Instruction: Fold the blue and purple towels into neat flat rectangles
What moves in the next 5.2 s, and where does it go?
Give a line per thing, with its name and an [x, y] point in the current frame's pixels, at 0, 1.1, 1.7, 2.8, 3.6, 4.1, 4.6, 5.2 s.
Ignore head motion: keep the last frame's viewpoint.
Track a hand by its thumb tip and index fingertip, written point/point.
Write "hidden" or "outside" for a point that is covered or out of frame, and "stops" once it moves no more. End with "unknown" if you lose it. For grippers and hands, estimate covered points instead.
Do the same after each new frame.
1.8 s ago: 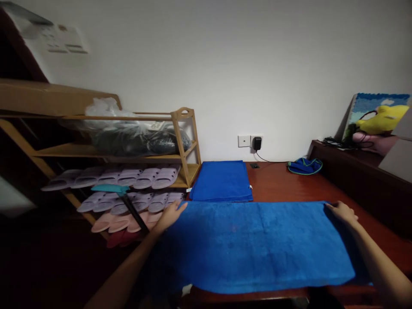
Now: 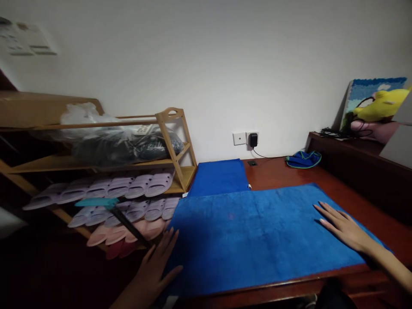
light blue towel with pink spot: [259, 233] [259, 233] [257, 233] [270, 231] [295, 238] [297, 216] [276, 218] [251, 247]
left hand: [177, 265]/[177, 235] [252, 188]/[252, 190] [255, 194]/[253, 192] [258, 181]/[260, 179] [258, 172]/[259, 170] [234, 153]/[232, 154] [170, 140]/[178, 137] [209, 179]/[211, 179]
right hand: [321, 223]/[316, 206] [295, 302]/[290, 274] [278, 297]/[280, 275] [321, 283]/[323, 269] unknown

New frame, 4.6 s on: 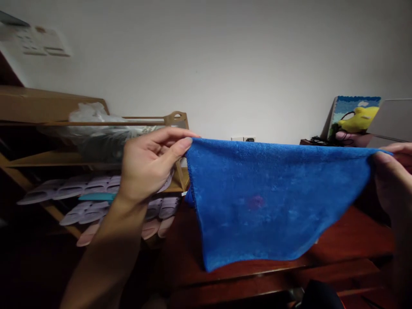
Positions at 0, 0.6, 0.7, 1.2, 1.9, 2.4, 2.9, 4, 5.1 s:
light blue towel with pink spot: [267, 199] [246, 238] [245, 238] [242, 233] [242, 237] [244, 236] [242, 230] [243, 237] [226, 194]
left hand: [192, 139]/[197, 137] [211, 177]/[212, 177] [212, 179]/[213, 180] [210, 185]/[214, 184] [235, 198]/[231, 188] [221, 201]/[218, 189] [230, 259]/[234, 232] [215, 189]/[214, 188] [189, 155]/[186, 156]
right hand: [368, 155]/[376, 146] [281, 179]/[282, 180] [273, 181]/[275, 182] [261, 186]/[262, 187] [242, 196]/[244, 187] [258, 196]/[262, 185] [258, 256]/[251, 229] [259, 188]/[260, 188] [262, 155]/[263, 157]

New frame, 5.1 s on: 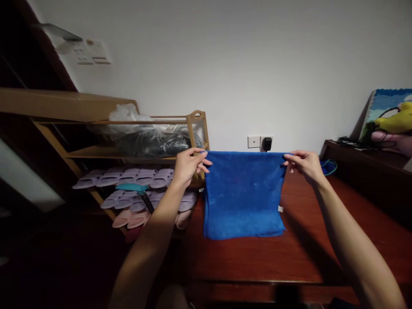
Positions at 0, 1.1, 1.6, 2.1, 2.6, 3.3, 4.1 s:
light blue towel with pink spot: [245, 194] [232, 180] stops
dark blue towel with green trim: [328, 167] [328, 167] [328, 167] [328, 167] [328, 167] [328, 167] [314, 166]
left hand: [210, 153]/[207, 153] [210, 153]/[210, 149] [219, 165]/[214, 153] [224, 174]/[220, 169] [225, 185]/[222, 177] [223, 188]/[222, 180] [223, 188]/[221, 180]
right hand: [285, 156]/[285, 158] [254, 152]/[254, 150] [244, 168]/[250, 156] [243, 175]/[247, 169] [242, 184]/[243, 176] [291, 171]/[295, 170] [296, 171]/[300, 175]

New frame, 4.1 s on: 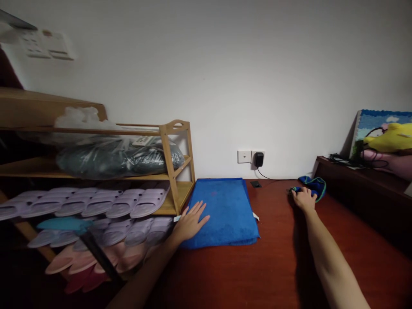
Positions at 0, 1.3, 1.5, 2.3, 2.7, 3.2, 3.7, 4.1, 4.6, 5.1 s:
dark blue towel with green trim: [312, 186] [308, 291] outside outside outside outside outside outside outside outside
left hand: [208, 217]/[206, 205] outside/[291, 299] outside outside outside outside outside outside outside [201, 300]/[221, 281]
right hand: [293, 192]/[297, 196] outside outside unknown

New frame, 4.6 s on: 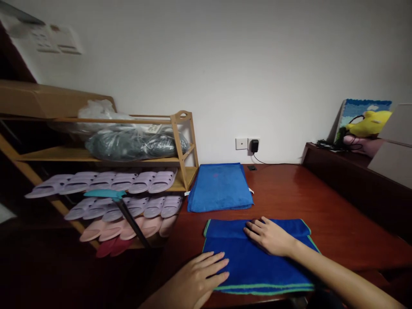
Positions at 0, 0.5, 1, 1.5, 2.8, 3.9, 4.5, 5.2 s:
dark blue towel with green trim: [257, 257] [256, 255] [257, 247] [257, 247] [251, 247] [228, 240] [223, 234] [226, 228]
left hand: [205, 291]/[233, 280] [210, 237]/[223, 226] [216, 205]/[221, 201] [213, 215]/[215, 217] [200, 274]/[216, 248] [190, 193]/[185, 196] [200, 183]/[202, 177] [195, 196]/[194, 189]
right hand: [254, 241]/[243, 230] [296, 239]/[282, 227] [288, 209]/[285, 206] [293, 219]/[288, 218] [288, 234]/[292, 231] [244, 180]/[250, 182] [243, 184]/[245, 179] [185, 283]/[192, 269]

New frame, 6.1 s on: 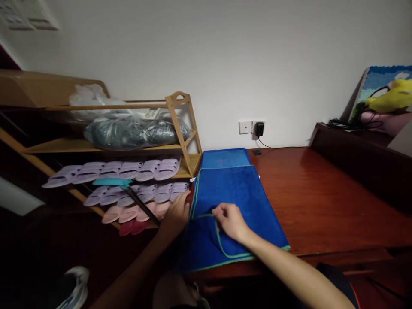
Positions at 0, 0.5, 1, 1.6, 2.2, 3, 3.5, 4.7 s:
dark blue towel with green trim: [232, 210] [236, 213] [262, 212] [262, 211] [257, 216] [258, 211] [261, 211] [263, 209]
left hand: [188, 201]/[192, 189] [207, 225]/[207, 205] [206, 225]/[206, 204] [214, 232]/[217, 209] [206, 168]/[207, 165] [203, 160]/[205, 160] [223, 174]/[219, 168] [207, 231]/[210, 208]
right hand: [213, 210]/[214, 220] [286, 191]/[286, 197] unknown

